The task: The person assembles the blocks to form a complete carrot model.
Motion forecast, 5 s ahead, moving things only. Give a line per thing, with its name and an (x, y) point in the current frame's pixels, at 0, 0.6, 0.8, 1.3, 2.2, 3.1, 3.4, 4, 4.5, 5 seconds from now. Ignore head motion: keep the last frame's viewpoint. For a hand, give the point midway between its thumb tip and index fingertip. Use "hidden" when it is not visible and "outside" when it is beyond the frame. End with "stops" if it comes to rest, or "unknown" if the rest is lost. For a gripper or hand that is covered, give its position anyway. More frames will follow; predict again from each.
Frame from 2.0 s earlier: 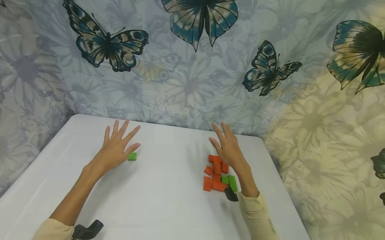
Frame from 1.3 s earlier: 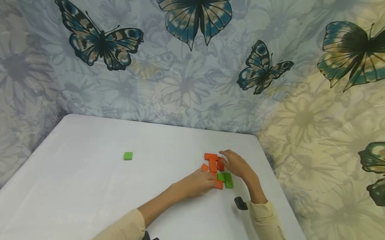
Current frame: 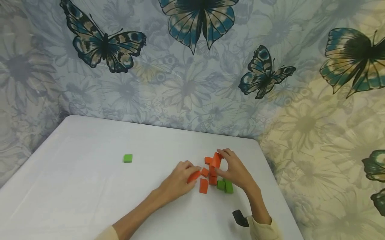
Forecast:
orange rectangular block: (194, 177) (150, 175) (150, 175) (153, 176) (153, 176) (154, 179) (154, 179) (154, 179) hidden hidden
orange rectangular block: (217, 160) (162, 177) (161, 176) (160, 175) (161, 175) stops
orange rectangular block: (213, 171) (213, 171) (213, 171) (213, 171) (213, 171) (213, 171) (212, 171) (220, 171) (220, 169) (181, 175)
left hand: (203, 175) (157, 174) (156, 177) (159, 181) (159, 178) (158, 174) (161, 184) (162, 185) (163, 185) (165, 183)
right hand: (220, 161) (167, 179) (165, 178) (161, 179) (162, 179) (184, 167) (215, 170) (223, 175) (224, 171) (186, 177)

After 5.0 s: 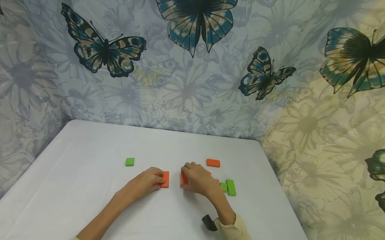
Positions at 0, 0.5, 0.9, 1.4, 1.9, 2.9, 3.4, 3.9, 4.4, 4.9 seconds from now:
orange rectangular block: (183, 178) (173, 178) (172, 178) (172, 174) stops
small orange square block: (209, 173) (209, 173) (209, 173) (209, 173) (206, 176) (174, 185) (159, 192) stops
right hand: (189, 179) (174, 179) (174, 181) (182, 174) (212, 180) (179, 188) (163, 193) (165, 191) (167, 194) (172, 189)

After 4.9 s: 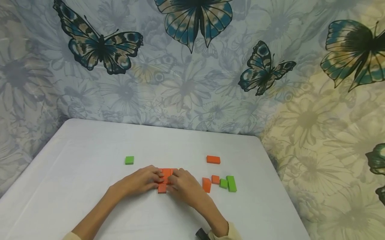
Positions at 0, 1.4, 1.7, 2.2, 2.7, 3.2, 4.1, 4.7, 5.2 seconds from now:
small orange square block: (215, 179) (212, 171) (197, 175) (171, 188) stops
orange rectangular block: (214, 159) (214, 159) (214, 159) (214, 159) (214, 159) (214, 159) (214, 164) (213, 163) (202, 167)
right hand: (172, 187) (215, 173) (201, 177) (175, 190) (173, 190) (187, 172) (222, 166) (222, 165) (210, 171)

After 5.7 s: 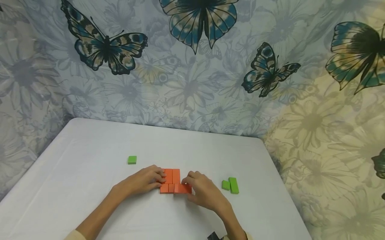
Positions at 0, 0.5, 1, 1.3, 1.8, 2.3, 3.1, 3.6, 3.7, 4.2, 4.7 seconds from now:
orange rectangular block: (183, 189) (167, 199) stops
orange triangular block: (208, 186) (208, 186) (208, 186) (208, 186) (208, 186) (206, 184) (203, 181) (205, 185) (206, 184) (201, 186) (172, 205)
right hand: (190, 191) (176, 200) (170, 202) (172, 202) (171, 201) (187, 177) (209, 180) (211, 186) (211, 187) (207, 189) (178, 209)

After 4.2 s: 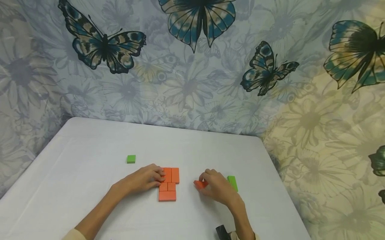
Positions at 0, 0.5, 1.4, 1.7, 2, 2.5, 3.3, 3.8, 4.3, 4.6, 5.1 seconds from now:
orange triangular block: (200, 185) (172, 203) (166, 203) stops
green rectangular block: (233, 183) (233, 183) (233, 183) (233, 183) (233, 183) (231, 182) (188, 155) (166, 163) stops
right hand: (206, 187) (177, 207) (171, 206) (171, 206) (172, 202) (235, 184) (195, 159) (173, 163) (171, 167) (172, 165) (174, 167)

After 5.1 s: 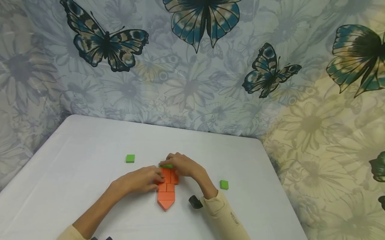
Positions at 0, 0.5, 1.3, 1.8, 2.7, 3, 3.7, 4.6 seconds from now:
small green square block: (224, 185) (224, 185) (224, 186) (208, 171) (177, 161) stops
left hand: (166, 187) (166, 186) (166, 187) (166, 186) (166, 186) (166, 186) (166, 187) (150, 163)
right hand: (174, 168) (190, 168) (231, 188) (212, 175) (180, 163) (180, 163) (183, 166) (183, 175)

